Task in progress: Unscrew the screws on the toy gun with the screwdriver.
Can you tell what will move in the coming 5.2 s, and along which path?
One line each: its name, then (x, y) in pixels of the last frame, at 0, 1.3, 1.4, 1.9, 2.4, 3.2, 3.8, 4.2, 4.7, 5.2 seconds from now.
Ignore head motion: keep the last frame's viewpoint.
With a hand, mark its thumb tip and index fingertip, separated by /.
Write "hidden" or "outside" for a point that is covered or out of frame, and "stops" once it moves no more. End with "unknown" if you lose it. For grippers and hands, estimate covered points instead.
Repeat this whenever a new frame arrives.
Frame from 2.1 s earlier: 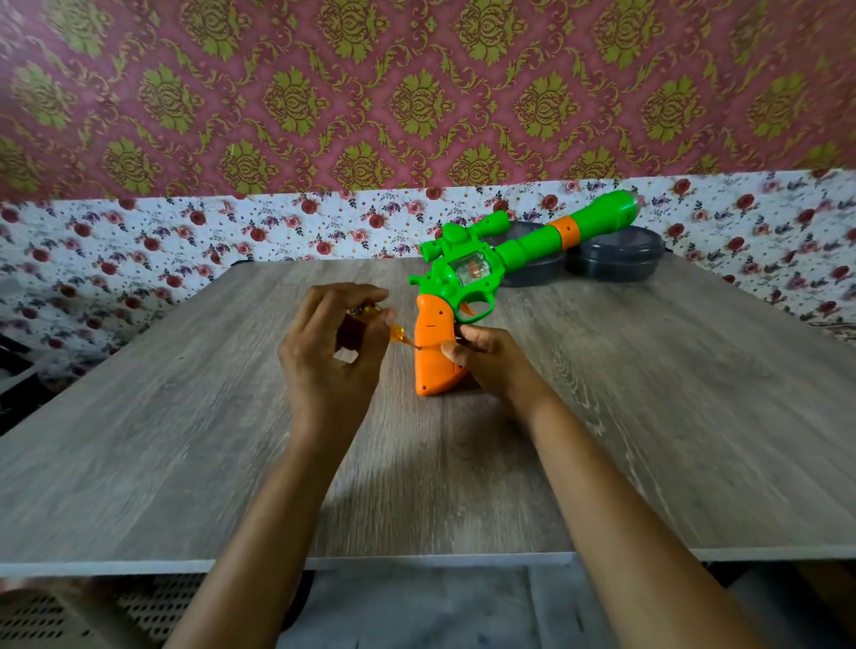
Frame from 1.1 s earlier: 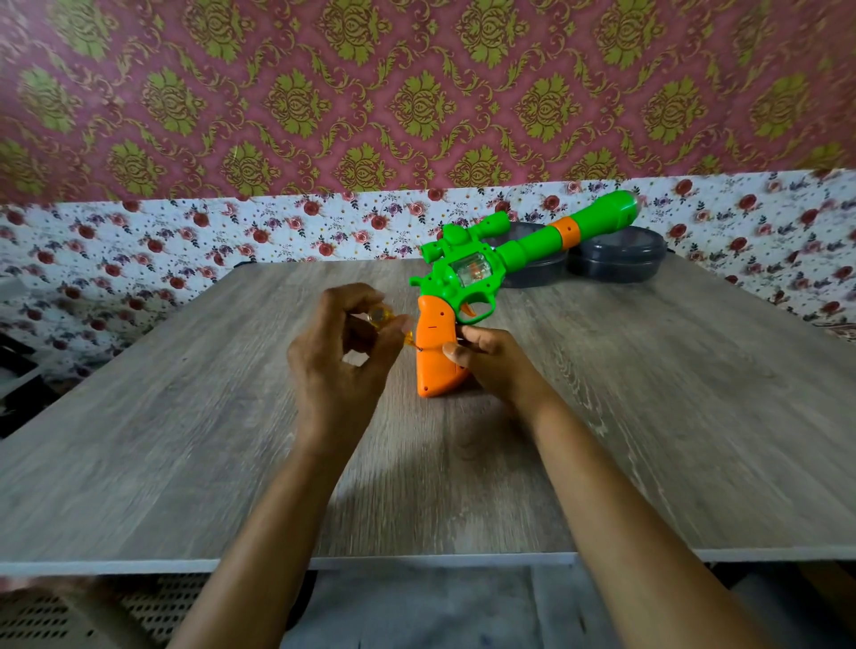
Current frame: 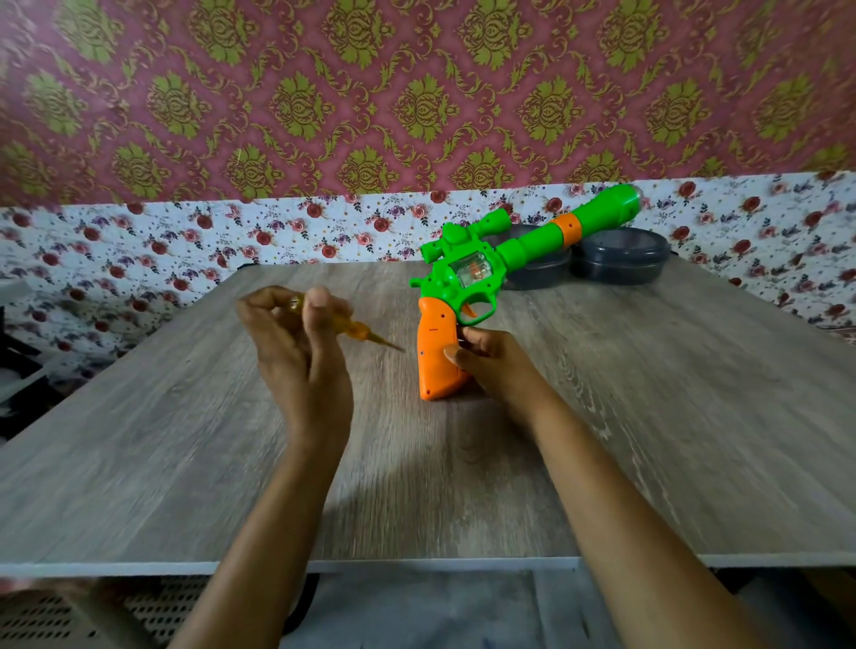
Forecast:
yellow screwdriver: (350, 327) (395, 324) (396, 325) (396, 325) (394, 324) (395, 326) (406, 325) (402, 333) (408, 327) (411, 340)
left hand: (309, 282)/(298, 294) (401, 309)/(376, 295) (397, 311)/(374, 298) (400, 312)/(375, 294) (401, 312)/(374, 289) (408, 316)/(377, 295) (415, 324)/(388, 299) (409, 324)/(406, 310) (415, 326)/(406, 303) (404, 317)/(405, 278)

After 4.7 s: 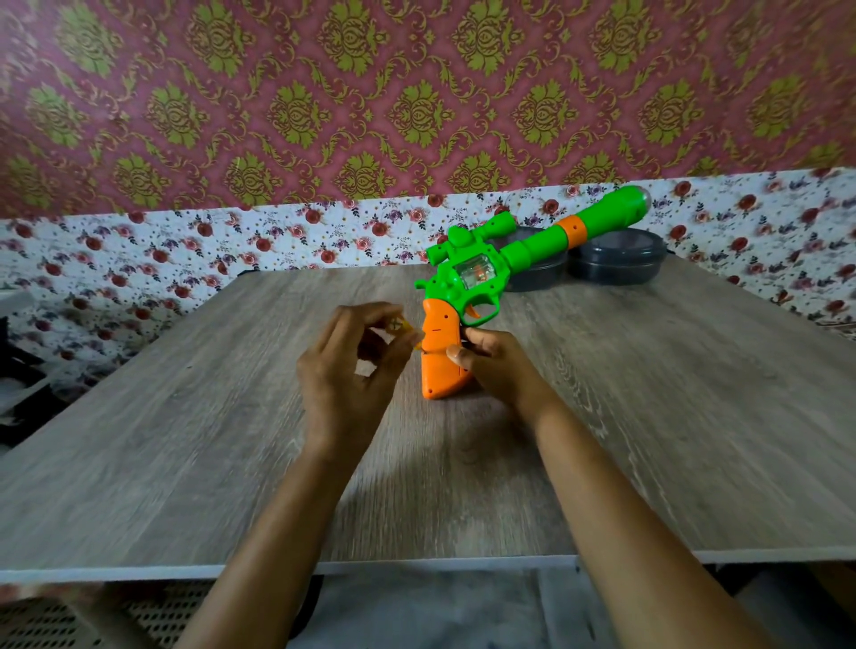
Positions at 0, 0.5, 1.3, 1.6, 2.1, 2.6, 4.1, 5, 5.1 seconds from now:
green and orange toy gun: (484, 269) (478, 270) (480, 269) (479, 269) (479, 269) (477, 269) (467, 256) (288, 308) (284, 300)
yellow screwdriver: (403, 329) (406, 342) (397, 334) (396, 334) (396, 333) (383, 350) (376, 378) hidden hidden
left hand: (409, 329)/(401, 306) (399, 320)/(399, 282) (375, 322)/(381, 272) (375, 321)/(381, 272) (373, 320)/(376, 269) (415, 327)/(373, 341) (378, 327)/(388, 334) (382, 328)/(405, 331) (381, 331)/(406, 334)
right hand: (450, 348)/(437, 331) (445, 349)/(432, 333) (447, 349)/(437, 330) (446, 349)/(437, 330) (447, 349)/(436, 332) (444, 349)/(433, 336) (438, 347)/(431, 330) (386, 341)/(365, 285) (388, 338)/(366, 290)

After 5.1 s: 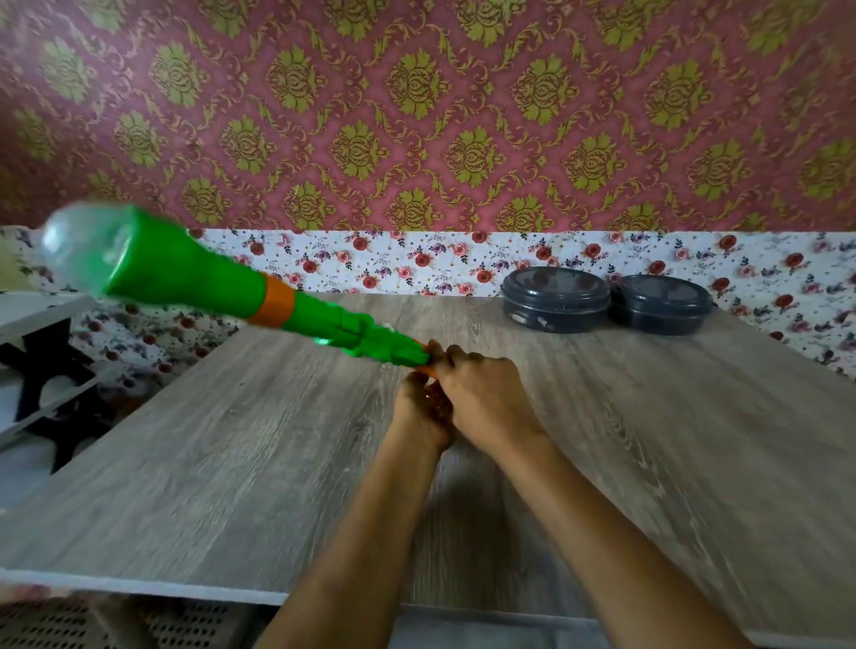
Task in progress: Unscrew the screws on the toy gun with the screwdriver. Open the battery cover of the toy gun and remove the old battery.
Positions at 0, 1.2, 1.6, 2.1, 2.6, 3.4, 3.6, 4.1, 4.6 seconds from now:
green and orange toy gun: (350, 331) (487, 276) (492, 294) (493, 301) (503, 304) (528, 344) (524, 344) (535, 347) (530, 354)
yellow screwdriver: hidden (435, 374) (412, 373) (408, 365) (366, 339) (424, 384) (427, 384) (412, 382) (349, 337)
orange battery cover: hidden (485, 375) (479, 397) (473, 396) (476, 395) (471, 392) (473, 395) (466, 384) (390, 329)
left hand: (433, 366)/(458, 371) (462, 393)/(459, 395) (405, 406)/(397, 404) (401, 378)/(394, 374) (391, 338)/(403, 341) (458, 386)/(451, 377) (460, 389)/(450, 388) (452, 374)/(444, 384) (370, 334)/(360, 344)
right hand: (445, 375)/(427, 327) (492, 369)/(489, 348) (477, 391)/(475, 378) (470, 382)/(483, 358) (473, 381)/(482, 361) (472, 391)/(468, 384) (473, 393)/(468, 383) (466, 381)/(469, 370) (474, 386)/(480, 377)

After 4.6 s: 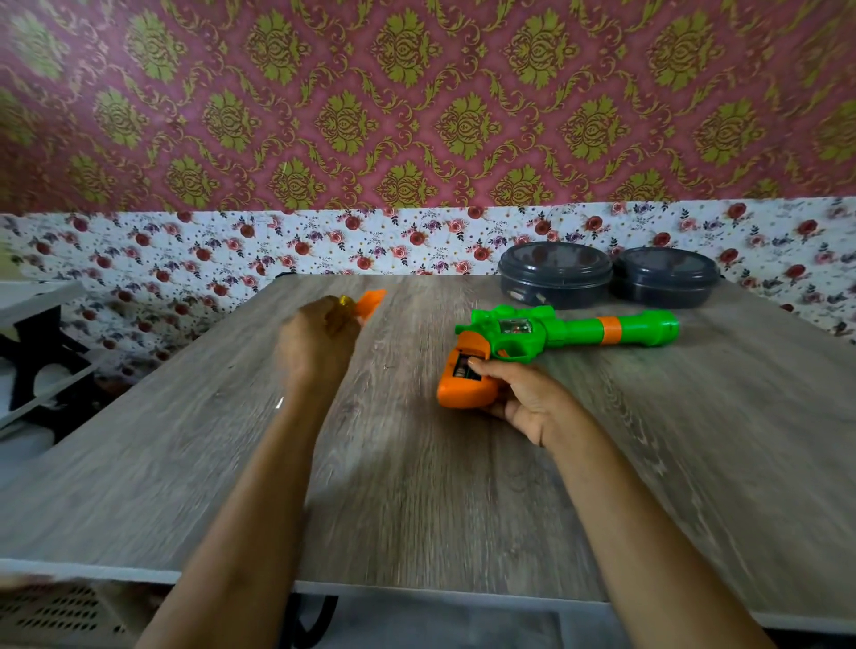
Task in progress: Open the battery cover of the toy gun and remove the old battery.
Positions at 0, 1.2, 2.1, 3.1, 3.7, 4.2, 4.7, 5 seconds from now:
green and orange toy gun: (524, 329) (524, 307) (527, 296) (534, 314) (549, 298) (539, 294) (494, 299) (491, 299)
yellow screwdriver: (334, 316) (420, 320) (448, 362) (398, 396) hidden hidden (411, 339) (410, 339)
orange battery cover: (369, 302) (343, 364) stops
dark blue AA battery: (473, 371) (475, 379) (481, 372) (483, 367) (498, 365) (519, 388) (564, 373) (571, 384)
pair of dark blue AA batteries: (461, 367) (460, 376) (469, 369) (466, 362) hidden hidden (447, 346) (447, 346)
left hand: (357, 312)/(347, 323) (407, 297)/(382, 251) (475, 374)/(452, 349) (410, 326)/(418, 325) (493, 354)/(482, 340) (489, 348)/(466, 346) (435, 334)/(427, 358) (435, 334)/(428, 356)
right hand: (466, 364)/(472, 354) (473, 377)/(462, 364) (479, 374)/(468, 355) (477, 367)/(472, 356) (509, 353)/(490, 345) (517, 363)/(510, 366) (568, 385)/(579, 372) (572, 396)/(592, 381)

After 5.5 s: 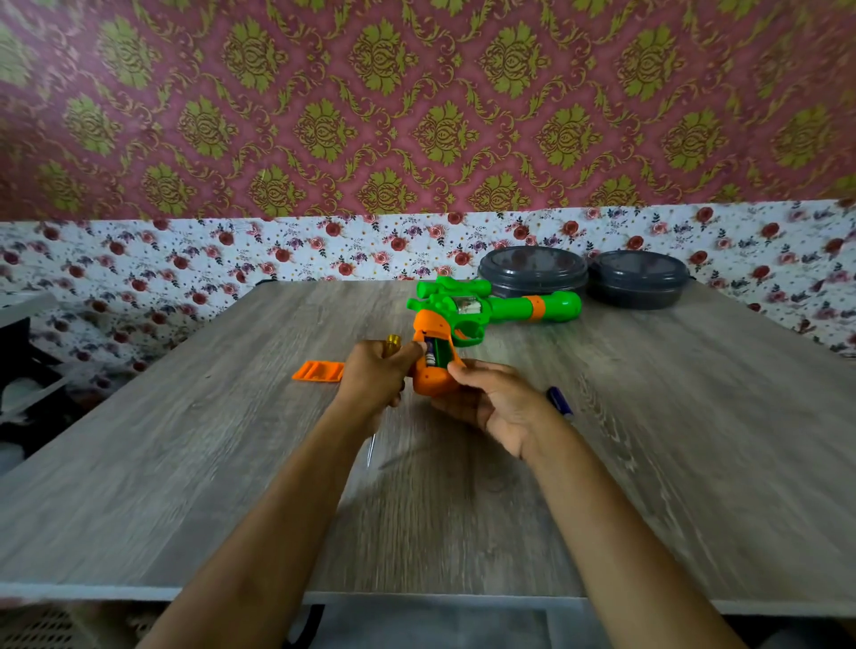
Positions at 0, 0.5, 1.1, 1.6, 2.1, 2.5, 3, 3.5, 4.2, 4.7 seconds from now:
green and orange toy gun: (472, 308) (475, 309) (469, 285) (478, 286) (467, 281) stops
yellow screwdriver: (391, 348) (379, 334) (400, 314) (397, 311) (390, 319) (393, 324) (365, 319) (369, 321) (377, 319) (368, 344)
left hand: (419, 341)/(407, 367) (370, 290)/(378, 274) (392, 290)/(377, 275) (414, 306)/(371, 300) (402, 300)/(360, 293) (392, 294)/(362, 296) (339, 276)/(309, 296) (344, 282)/(316, 301) (353, 281)/(324, 292) (331, 318)/(315, 344)
right hand: (442, 365)/(431, 360) (439, 387)/(437, 378) (440, 386)/(441, 363) (445, 382)/(449, 359) (443, 386)/(440, 362) stops

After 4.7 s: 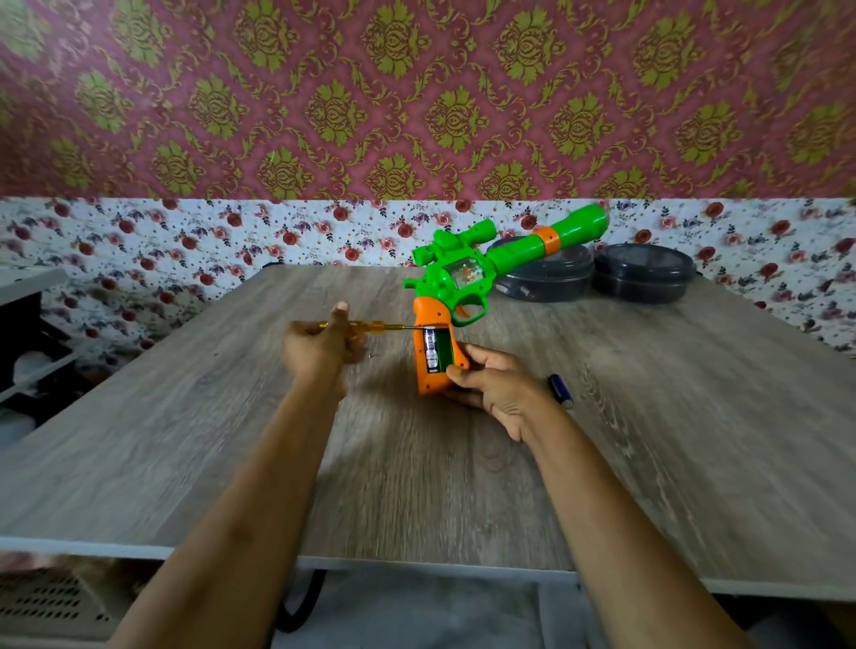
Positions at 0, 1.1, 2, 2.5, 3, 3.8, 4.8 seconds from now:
green and orange toy gun: (472, 272) (525, 291) (524, 293) (531, 296) (542, 303) (435, 310) (425, 321)
yellow screwdriver: (373, 327) (441, 324) (441, 326) (447, 327) (444, 323) (352, 326) (263, 305)
pair of dark blue AA batteries: (431, 351) (466, 353) (471, 368) (463, 391) (478, 382) (557, 352) (477, 365)
left hand: (337, 300)/(321, 324) (470, 338)/(463, 314) (471, 339)/(456, 323) (469, 340)/(461, 318) (470, 337)/(462, 311) (371, 331)/(361, 341) (281, 309)/(282, 293)
right hand: (445, 375)/(445, 348) (491, 327)/(449, 334) (488, 359)/(471, 356) (473, 361)/(441, 362) (487, 356)/(461, 360) (548, 344)/(538, 346) (466, 361)/(459, 356)

